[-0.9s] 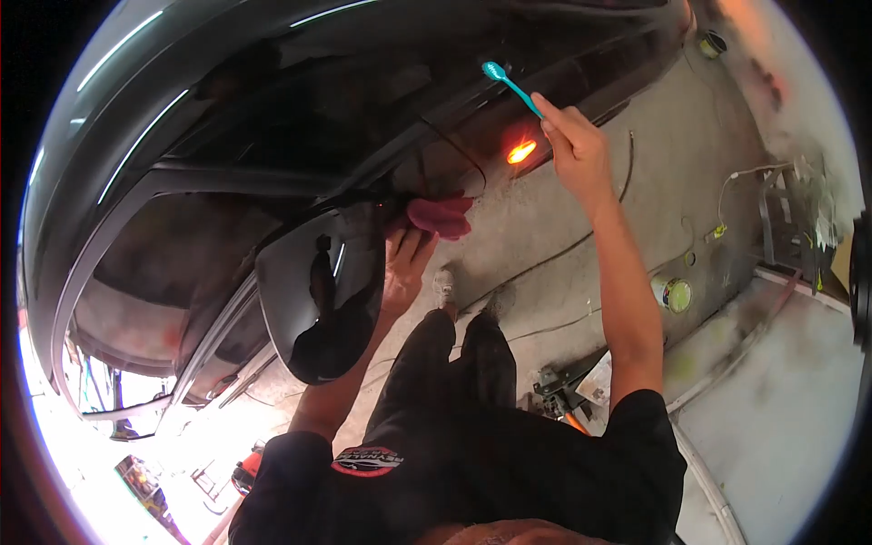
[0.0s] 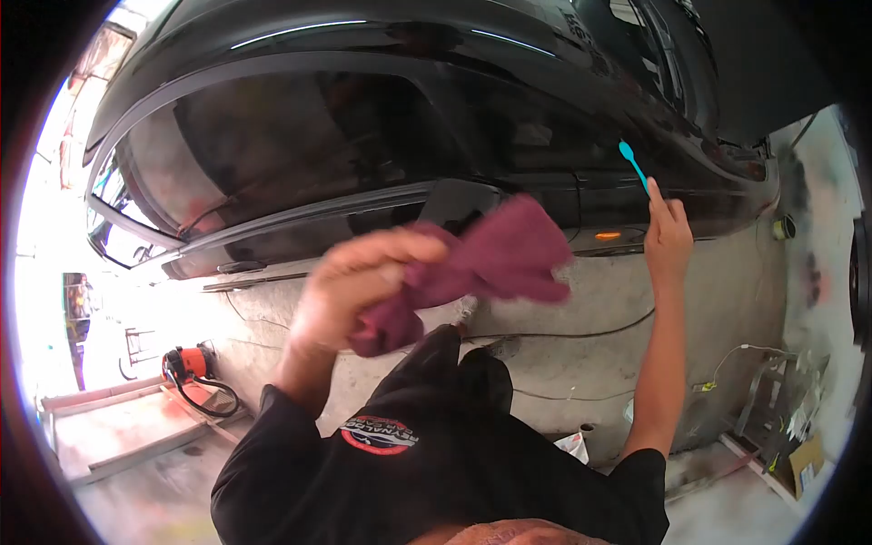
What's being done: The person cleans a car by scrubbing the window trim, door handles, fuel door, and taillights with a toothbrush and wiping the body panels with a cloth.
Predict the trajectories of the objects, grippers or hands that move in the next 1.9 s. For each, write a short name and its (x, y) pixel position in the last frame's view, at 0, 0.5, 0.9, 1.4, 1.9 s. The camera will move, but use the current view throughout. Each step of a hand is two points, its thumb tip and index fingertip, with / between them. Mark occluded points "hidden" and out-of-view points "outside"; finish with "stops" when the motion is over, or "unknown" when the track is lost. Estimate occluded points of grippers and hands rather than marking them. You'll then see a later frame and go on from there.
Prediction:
teal toothbrush: (638, 169) (636, 271) (597, 412) (637, 414) (709, 380)
maroon cloth: (470, 266) (430, 22) (661, 147) (646, 98) (717, 171)
left hand: (387, 281)/(428, 249) (502, 104)/(541, 66) (640, 191)/(672, 195) (669, 164)/(696, 145) (715, 212)/(735, 203)
right hand: (654, 209)/(650, 179) (635, 305)/(644, 283) (584, 431)/(597, 420) (623, 432)/(635, 422) (699, 398)/(707, 388)

